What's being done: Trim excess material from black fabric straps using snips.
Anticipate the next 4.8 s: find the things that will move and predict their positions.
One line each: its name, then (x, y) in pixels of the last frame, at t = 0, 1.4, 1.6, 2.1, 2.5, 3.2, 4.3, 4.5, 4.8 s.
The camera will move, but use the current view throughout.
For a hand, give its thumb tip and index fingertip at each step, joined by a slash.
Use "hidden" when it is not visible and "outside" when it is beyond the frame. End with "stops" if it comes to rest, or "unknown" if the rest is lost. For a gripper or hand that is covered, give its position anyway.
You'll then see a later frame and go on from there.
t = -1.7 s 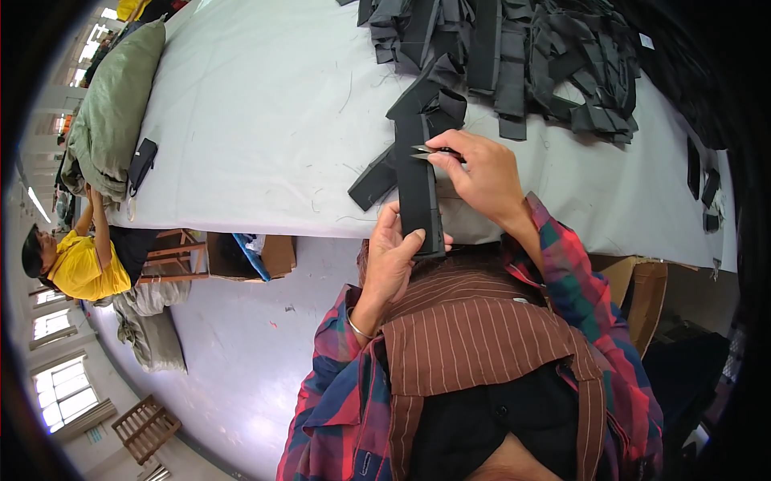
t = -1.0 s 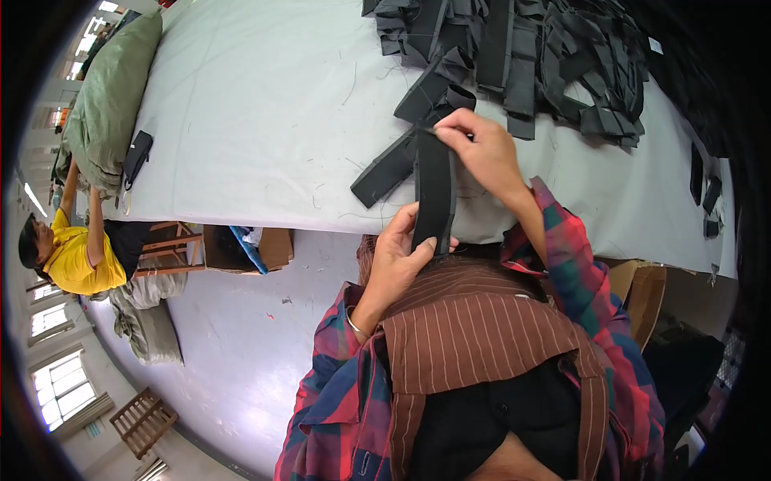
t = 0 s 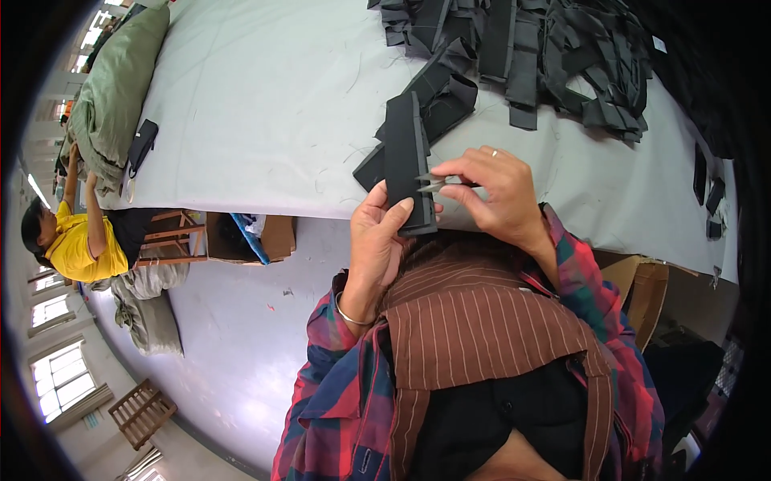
black thread snips with green cord: (451, 182) (444, 194) (459, 189) (441, 194) (446, 177) (440, 143) (427, 147) (430, 135) (429, 133)
black fabric strap: (408, 165) (396, 158) (401, 158) (389, 161) (391, 164) (392, 170) (392, 182) stops
left hand: (410, 200)/(413, 178) (391, 192)/(411, 167) (409, 211)/(410, 166) (411, 202)/(394, 161) (412, 201)/(395, 161) (395, 206)/(391, 181) (389, 226)/(400, 195) (393, 233)/(405, 198) (386, 227)/(395, 201)
right hand: (448, 184)/(448, 169) (437, 210)/(431, 185) (436, 200)/(435, 188) (437, 201)/(438, 186) (441, 194)/(437, 178) (417, 154)/(423, 155) (406, 161)/(414, 155) (409, 154)/(417, 149) (408, 151)/(418, 153)

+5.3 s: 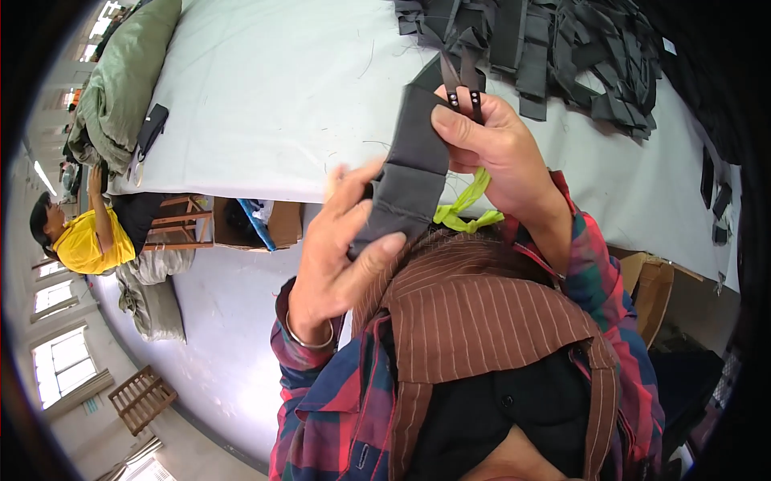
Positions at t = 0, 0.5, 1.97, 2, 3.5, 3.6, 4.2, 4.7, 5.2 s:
black thread snips with green cord: (463, 93) (432, 159) (433, 178) (433, 178) (415, 169) (417, 164) (447, 165) (428, 167) (442, 163)
black fabric strap: (412, 174) (386, 180) (393, 185) (393, 185) (392, 163) (389, 161) (386, 149) (406, 145) (402, 153)
left hand: (397, 234)/(398, 207) (380, 187)/(378, 176) (390, 196)/(390, 176) (390, 196)/(390, 176) (390, 200)/(382, 191) (387, 196)/(378, 189) (389, 185)/(375, 152) (397, 181)/(407, 151) (396, 161)/(407, 146)
right hand: (430, 111)/(455, 129) (432, 169)/(427, 150) (432, 188)/(431, 171) (431, 189)/(430, 173) (415, 175)/(421, 165) (418, 168)/(426, 161) (445, 173)/(444, 153) (420, 178)/(422, 161) (438, 168)/(443, 152)

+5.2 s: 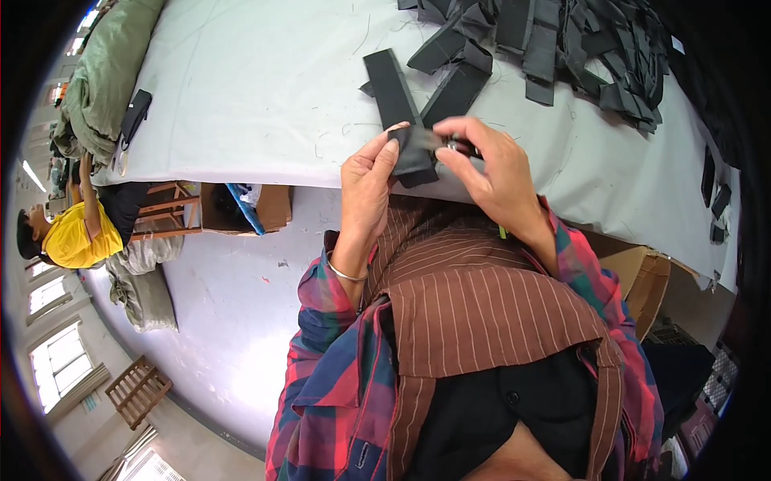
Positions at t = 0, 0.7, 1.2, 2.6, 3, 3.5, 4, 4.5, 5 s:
black thread snips with green cord: (447, 144) (446, 166) (477, 163) (474, 112) (476, 116) (462, 120) (446, 118) (432, 121) (437, 123)
black fabric strap: (402, 132) (411, 128) (405, 129) (437, 181) (418, 178) (421, 179) (424, 181) (426, 182) (420, 179)
left hand: (396, 141)/(407, 125) (403, 137)/(413, 119) (389, 136)/(404, 119) (430, 140)/(445, 129) (405, 131)/(421, 127) (410, 131)/(426, 121) (414, 134)/(421, 119) (417, 138)/(425, 115) (383, 119)/(405, 114)
right hand: (443, 150)/(448, 132) (443, 173)/(452, 165) (472, 168)/(477, 160) (444, 119)/(442, 108) (470, 127)/(473, 109) (458, 129)/(459, 114) (449, 124)/(450, 111) (439, 125)/(437, 114) (430, 131)/(427, 121)

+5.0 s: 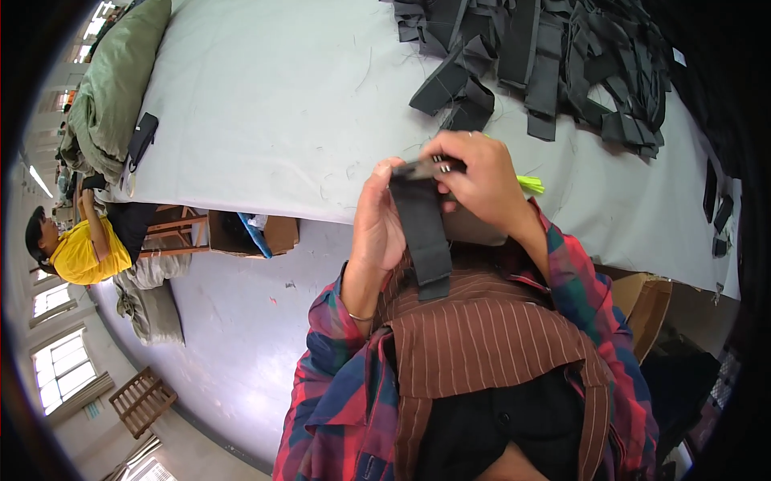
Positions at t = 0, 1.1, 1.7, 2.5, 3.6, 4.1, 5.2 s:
black thread snips with green cord: (438, 166) (420, 207) (444, 187) (472, 221) (455, 223) (460, 179) (441, 176)
black fabric strap: (422, 222) (423, 238) (417, 228) (388, 237) (388, 186) (369, 181) (368, 177)
left hand: (386, 164)/(407, 157) (391, 168)/(394, 173) (386, 168)/(398, 169) (385, 234)/(392, 198) (367, 180)/(372, 172) (345, 182)/(352, 166) (391, 187)/(360, 164)
right hand: (432, 174)/(429, 164) (419, 215)/(418, 200) (444, 189)/(440, 176) (450, 232)/(451, 231) (447, 208)/(433, 183) (445, 186)/(441, 161) (439, 181)/(440, 175)

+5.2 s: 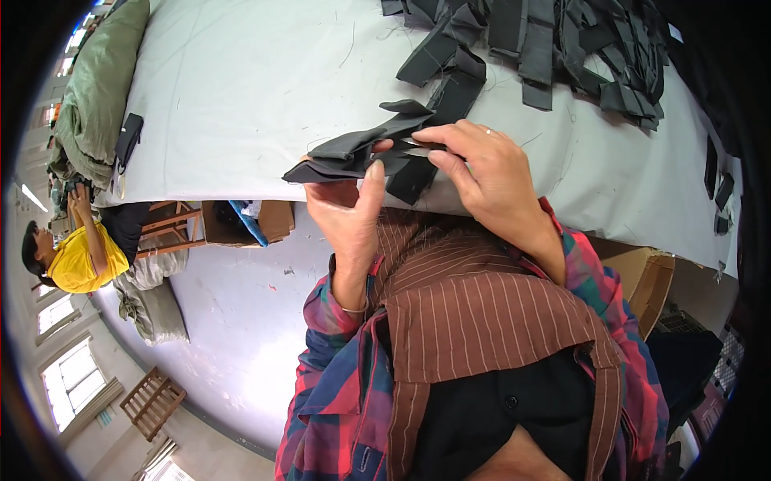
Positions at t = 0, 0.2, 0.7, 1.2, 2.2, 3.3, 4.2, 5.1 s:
black thread snips with green cord: (434, 149) (418, 148) hidden hidden (429, 126) hidden (473, 149) (455, 229)
black fabric strap: (355, 154) (360, 152) (365, 154) (365, 155) (400, 182) (423, 206) (423, 224) (428, 234)
left hand: (381, 163)/(346, 141) (386, 168)/(354, 143) (389, 171)/(358, 142) (398, 174)/(358, 149) (382, 146)/(364, 118) (429, 194)/(421, 145) (404, 213)/(428, 201) (423, 211)/(432, 181)
right hand: (432, 154)/(432, 147) (420, 152)/(421, 145) (416, 149)/(423, 150) (418, 151)/(423, 151) (430, 135)/(426, 119) (449, 95)/(438, 83) (471, 156)/(464, 140) (461, 233)/(456, 225)

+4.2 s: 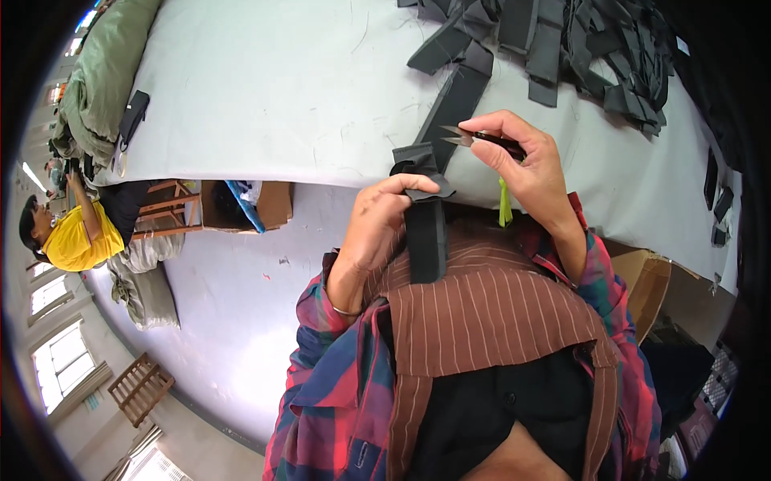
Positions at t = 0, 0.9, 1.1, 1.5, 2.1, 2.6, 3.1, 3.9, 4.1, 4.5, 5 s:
black thread snips with green cord: (477, 137) (456, 216) (453, 217) (476, 201) (453, 197) (451, 197) (452, 198) (470, 193) (469, 196) (465, 197) (461, 205)
black fabric strap: (424, 210) (429, 220) (430, 221) (430, 221) (435, 225) (437, 223) (437, 224) (418, 222) stops
left hand: (405, 199)/(430, 188) (425, 196)/(435, 168) (426, 200)/(435, 170) (429, 210)/(436, 172) (439, 228)/(439, 166) (439, 232)/(443, 169) (437, 233)/(445, 171) (426, 216)/(431, 194) (430, 220)/(425, 185) (431, 225)/(425, 181) (432, 228)/(427, 185)
right hand: (476, 143)/(469, 129) (462, 220)/(458, 211) (460, 221)/(456, 215) (481, 209)/(476, 199) (456, 199)/(460, 189) (454, 201)/(453, 192) (452, 203)/(455, 192) (479, 195)/(473, 186) (478, 199)/(471, 189) (466, 203)/(464, 191) (465, 209)/(461, 198)

